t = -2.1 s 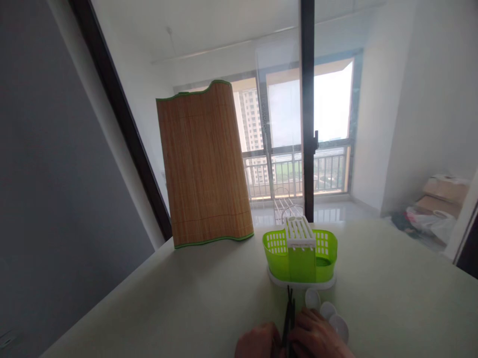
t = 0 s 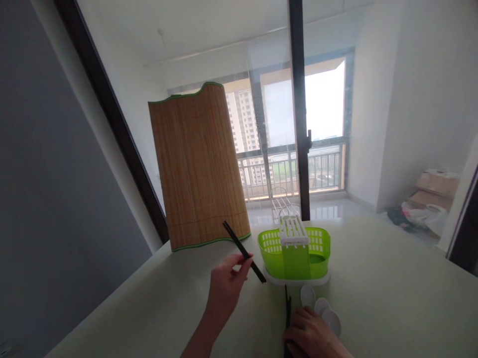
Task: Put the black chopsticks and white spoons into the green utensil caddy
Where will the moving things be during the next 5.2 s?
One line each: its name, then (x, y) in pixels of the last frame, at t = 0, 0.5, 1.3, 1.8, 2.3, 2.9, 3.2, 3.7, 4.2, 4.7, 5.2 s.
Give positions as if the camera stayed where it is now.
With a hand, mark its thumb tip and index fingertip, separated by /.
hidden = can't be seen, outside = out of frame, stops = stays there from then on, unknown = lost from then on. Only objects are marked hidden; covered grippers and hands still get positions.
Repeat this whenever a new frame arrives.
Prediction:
pair of black chopsticks: (245, 253) (274, 227) (278, 228) stops
pair of black chopsticks: (287, 318) (287, 318) (287, 318) (287, 318) (287, 322) (286, 322) (273, 320) (235, 324) (236, 316) (277, 294) (273, 293)
left hand: (251, 260)/(253, 257) (275, 232)/(275, 233) (277, 232)/(277, 229) (277, 307)/(278, 310) (281, 336)/(279, 329) (281, 337)/(278, 327) (268, 325)/(270, 320) (248, 305)/(256, 305) (246, 298)/(253, 300) (278, 283)/(283, 283) (275, 282)/(278, 278)
right hand: (291, 342)/(287, 344) (280, 341)/(285, 340) (281, 344)/(285, 340) (294, 335)/(290, 336) (294, 334)/(293, 339) (293, 336)/(288, 339) (292, 335)/(291, 341) (293, 335)/(290, 340) (293, 336)/(291, 341) (291, 340)/(279, 310) (291, 338)/(279, 309)

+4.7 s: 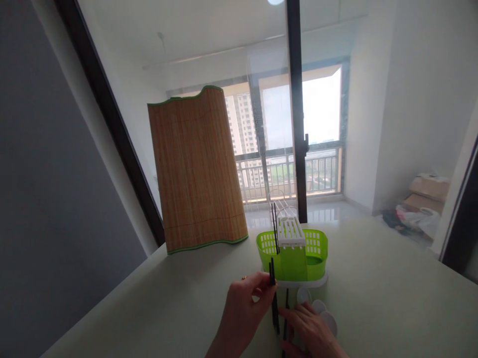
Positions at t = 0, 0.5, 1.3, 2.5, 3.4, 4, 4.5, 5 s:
pair of black chopsticks: (274, 296) (271, 296) (248, 243) (273, 232) (266, 237) stops
pair of black chopsticks: (286, 323) (286, 323) (286, 323) (286, 323) (286, 323) (251, 320) (243, 298) (275, 302)
left hand: (275, 286)/(281, 286) (272, 285)/(276, 280) (252, 248)/(251, 241) (273, 231)/(272, 235) (266, 291)/(269, 292) (248, 319)/(253, 316) (244, 299)/(248, 300) (276, 294)/(278, 293)
right hand: (288, 343)/(276, 314) (289, 342)/(276, 312) (294, 324)/(282, 313) (287, 319)/(284, 329) (272, 357)/(277, 351) outside (279, 350)/(277, 342) (282, 348)/(281, 341)

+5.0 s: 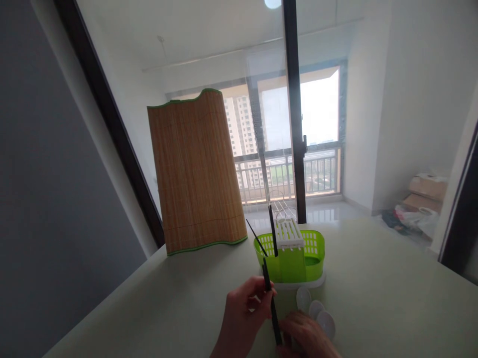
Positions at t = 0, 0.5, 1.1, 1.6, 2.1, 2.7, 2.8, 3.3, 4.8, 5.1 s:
pair of black chopsticks: (272, 301) (270, 306) (262, 227) (270, 231) stops
white spoon: (303, 304) (303, 304) (303, 304) (303, 304) (303, 304) (302, 297) (302, 298) (285, 289) (291, 309) (255, 234)
left hand: (273, 294)/(276, 292) (271, 304)/(275, 303) (263, 224)/(263, 223) (271, 233)/(270, 229) (267, 240)/(267, 235) (299, 322)/(300, 324) (297, 320)/(299, 324) (279, 301)/(280, 309) (283, 303)/(290, 296) (246, 230)/(246, 227)
right hand: (280, 348)/(280, 341) (281, 351)/(284, 347) (277, 334)/(281, 338) (276, 333)/(283, 340) (276, 333)/(284, 342) (293, 317)/(293, 326) (292, 317)/(295, 327) (296, 304)/(297, 307) (292, 313)/(294, 318) (295, 315)/(288, 315)

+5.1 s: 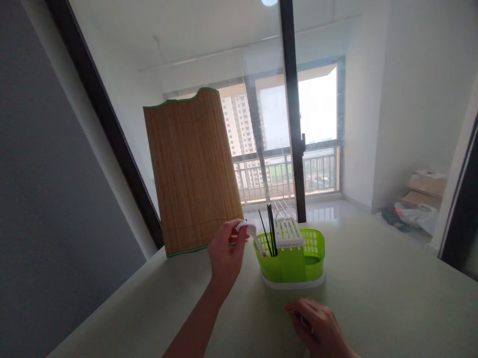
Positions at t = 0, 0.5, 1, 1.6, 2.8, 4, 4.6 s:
white spoon: (253, 235) (260, 235) (269, 235) stops
white spoon: (306, 324) (306, 324) (306, 324) (306, 324) (303, 305) (262, 220) (273, 230)
left hand: (245, 231)/(245, 227) (256, 228)/(254, 232) (268, 228)/(264, 230) (269, 233)/(266, 229) (293, 288)/(294, 295) (244, 216)/(239, 212) (267, 231)/(265, 227)
right hand: (296, 315)/(288, 316) (295, 316)/(288, 320) (295, 320)/(287, 324) (294, 320)/(287, 325) (300, 297)/(295, 288) (292, 321)/(283, 307) (293, 321)/(282, 310)

